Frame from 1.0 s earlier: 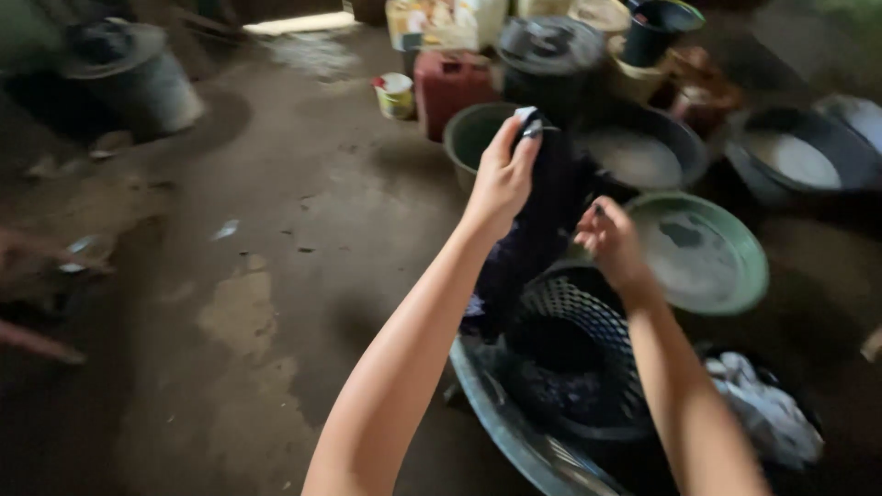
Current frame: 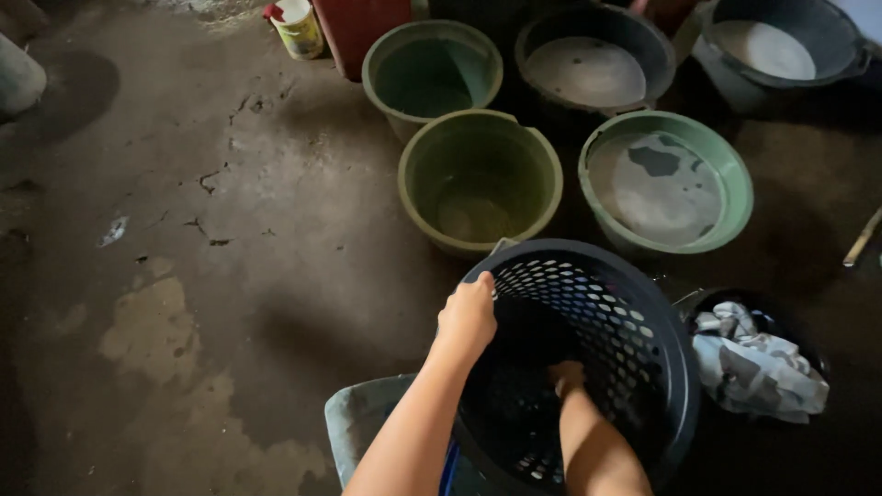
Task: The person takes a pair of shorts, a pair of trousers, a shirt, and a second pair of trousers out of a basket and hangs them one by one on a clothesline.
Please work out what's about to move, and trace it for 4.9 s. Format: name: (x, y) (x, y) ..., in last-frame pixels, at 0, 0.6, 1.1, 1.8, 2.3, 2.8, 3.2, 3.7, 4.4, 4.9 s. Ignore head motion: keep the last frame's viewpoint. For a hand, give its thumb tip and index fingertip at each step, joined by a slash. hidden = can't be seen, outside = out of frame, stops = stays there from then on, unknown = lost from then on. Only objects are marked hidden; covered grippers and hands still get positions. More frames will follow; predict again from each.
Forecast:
blue floral patterned shirt: hidden (531, 384) (576, 262) (507, 219) (419, 211) (449, 203) (418, 187) (316, 168) (211, 280) (74, 356)
black perforated laundry basket: (572, 365) (566, 385) (581, 483) stops
left hand: (481, 313)/(487, 292) (484, 309)/(492, 285) (544, 373)/(515, 256) (553, 245)/(595, 197) (384, 182)/(409, 165) (430, 164)/(455, 164) (357, 189)/(339, 130) (183, 252)/(161, 221) (126, 274)/(108, 258) outside
right hand: (548, 376)/(551, 376) (545, 353)/(543, 352) (640, 256)/(611, 207) (537, 203)/(497, 212) (443, 183)/(434, 168) (472, 202)/(467, 180) (503, 110)/(520, 117) outside/(451, 14) (118, 39)/(156, 62) (183, 121)/(176, 111)

